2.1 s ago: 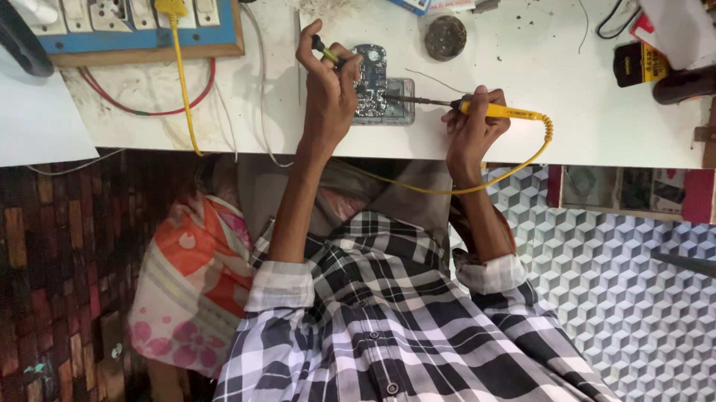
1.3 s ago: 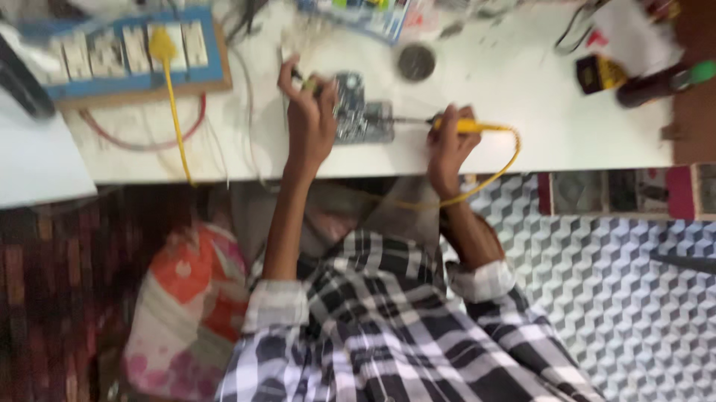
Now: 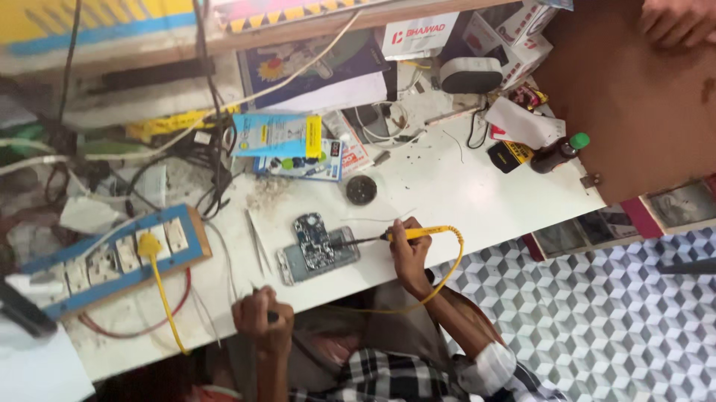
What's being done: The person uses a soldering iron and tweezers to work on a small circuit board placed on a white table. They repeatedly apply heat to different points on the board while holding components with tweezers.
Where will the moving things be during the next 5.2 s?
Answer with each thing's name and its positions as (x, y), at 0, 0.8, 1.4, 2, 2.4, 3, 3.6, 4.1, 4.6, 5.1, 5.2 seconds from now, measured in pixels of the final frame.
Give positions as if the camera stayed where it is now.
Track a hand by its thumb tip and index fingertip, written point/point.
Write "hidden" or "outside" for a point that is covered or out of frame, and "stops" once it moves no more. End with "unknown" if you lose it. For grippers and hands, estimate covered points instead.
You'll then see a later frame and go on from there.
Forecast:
black and green screwdriver: (266, 307) (272, 295) (265, 286) stops
white charging cable: (228, 262) (228, 262) (228, 262) (228, 262) (228, 262) (228, 262) (240, 305) outside outside (131, 358) (153, 366)
large white paper sheet: (39, 366) (39, 366) (39, 366) (39, 366) (39, 366) (39, 366) (39, 366) (39, 366) (39, 366) outside outside
left hand: (258, 294)/(269, 291) (263, 283)/(268, 277) (286, 354)/(278, 347) (242, 300)/(235, 304) (287, 312)/(279, 302) (286, 348)/(271, 344) (305, 343)/(291, 330) outside outside (22, 369)/outside (131, 363)/(110, 367)

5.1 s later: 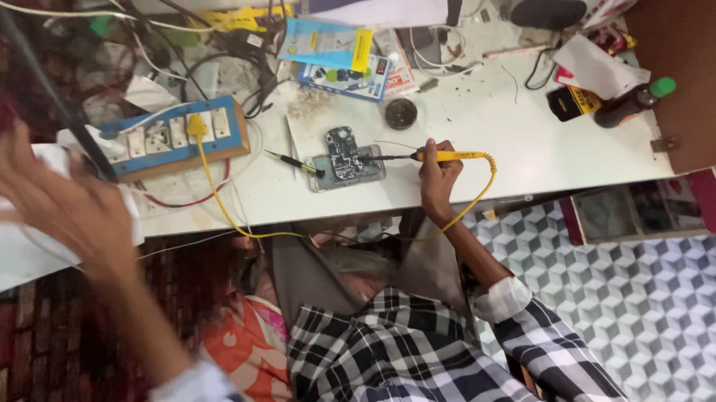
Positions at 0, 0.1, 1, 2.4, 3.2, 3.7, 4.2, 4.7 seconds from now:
white charging cable: (168, 203) (186, 209) (236, 197) (250, 241) (232, 260) (259, 187) (280, 131) (296, 88)
large white paper sheet: (50, 229) (60, 213) (125, 209) stops
left hand: (80, 175)/(33, 144) (168, 197)/(151, 194) (249, 262)/(216, 264) (292, 344)/(273, 283) (216, 239)/(216, 227) unknown

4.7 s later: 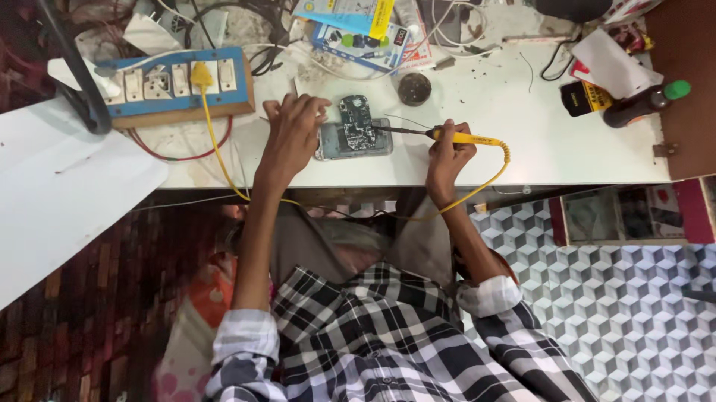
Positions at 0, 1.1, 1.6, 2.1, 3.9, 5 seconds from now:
black and green screwdriver: (286, 129) (286, 129) (286, 129) (286, 129) (286, 129) (303, 138)
white charging cable: (302, 53) (163, 55) (146, 57) (292, 28) outside outside
large white paper sheet: (65, 184) (65, 184) (65, 184) (65, 184) hidden (66, 129)
left hand: (320, 118)/(328, 101) (317, 24)/(316, 4) (343, 89)/(350, 71) (459, 75)/(479, 72) unknown

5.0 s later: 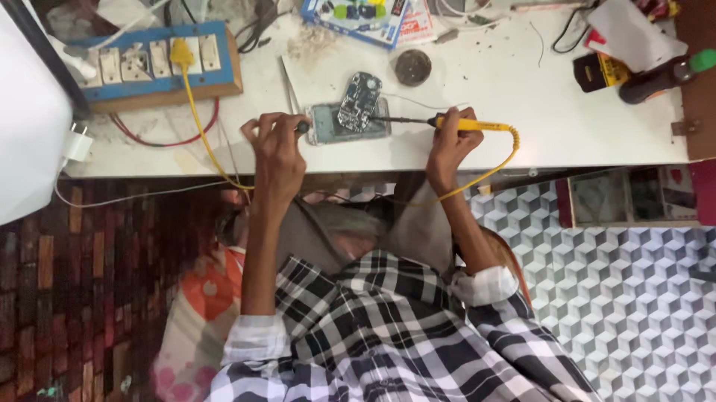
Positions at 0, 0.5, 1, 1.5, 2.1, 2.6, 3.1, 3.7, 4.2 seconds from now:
yellow soldering iron: (452, 124) (451, 134) (450, 145) (453, 141) (452, 140) (445, 136) (457, 141) (461, 129) (471, 122)
black and green screwdriver: (300, 127) (318, 110) (316, 85) (321, 110) (324, 113) (312, 117) (318, 114) (327, 111) (322, 114)
small dark circuit board: (358, 103) (356, 116) (363, 121) (364, 122) (366, 126) (362, 126) (365, 123) (371, 120) (359, 129)
small round flux tin: (412, 67) (412, 67) (412, 67) (412, 67) (412, 67) (412, 67) (412, 67) (421, 69) (412, 86)
left hand: (293, 140)/(305, 121) (321, 105)/(328, 102) (319, 90)/(328, 88) (325, 109)/(329, 106) (329, 118)/(326, 108) (328, 128)/(323, 122) (331, 121)/(329, 113) stops
right hand: (451, 111)/(445, 129) (451, 118)/(444, 139) (452, 134)/(442, 150) (456, 123)/(445, 141) (451, 120)/(440, 138) (448, 119)/(438, 138) (459, 123)/(449, 135) (447, 122)/(455, 112) (468, 113)/(463, 114)

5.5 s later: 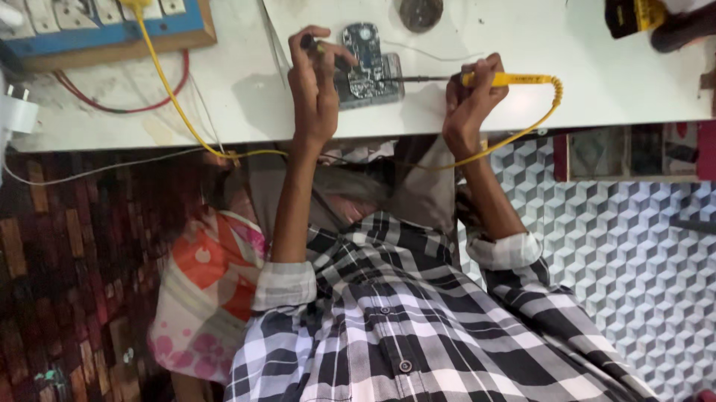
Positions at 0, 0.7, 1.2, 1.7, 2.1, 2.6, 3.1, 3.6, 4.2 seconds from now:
black and green screwdriver: (318, 49) (309, 46) (309, 54) (315, 41) (317, 47) (319, 51) (315, 51) (308, 67) (311, 61)
left hand: (326, 52)/(326, 33) (314, 50)/(311, 35) (319, 51)/(323, 43) (322, 47)/(327, 45) (325, 47)/(330, 48) (325, 51)/(333, 51) (328, 53)/(331, 52) (316, 69)/(322, 57) (319, 67)/(326, 56)

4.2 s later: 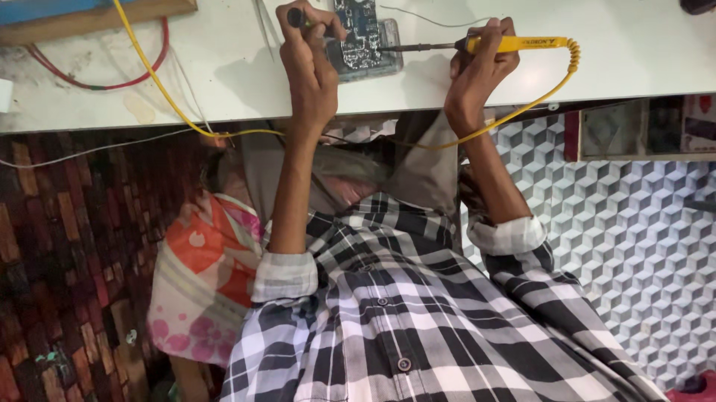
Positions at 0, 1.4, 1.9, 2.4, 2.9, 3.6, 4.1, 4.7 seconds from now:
yellow soldering iron: (490, 45) (525, 14) (503, 18) (504, 22) (484, 37) (483, 38) (498, 3) (502, 38)
right hand: (497, 23)/(483, 45) outside/(509, 6) outside/(490, 12) outside/(487, 14) (488, 14)/(478, 30) (484, 12)/(474, 33) outside/(479, 1) (499, 15)/(488, 26)

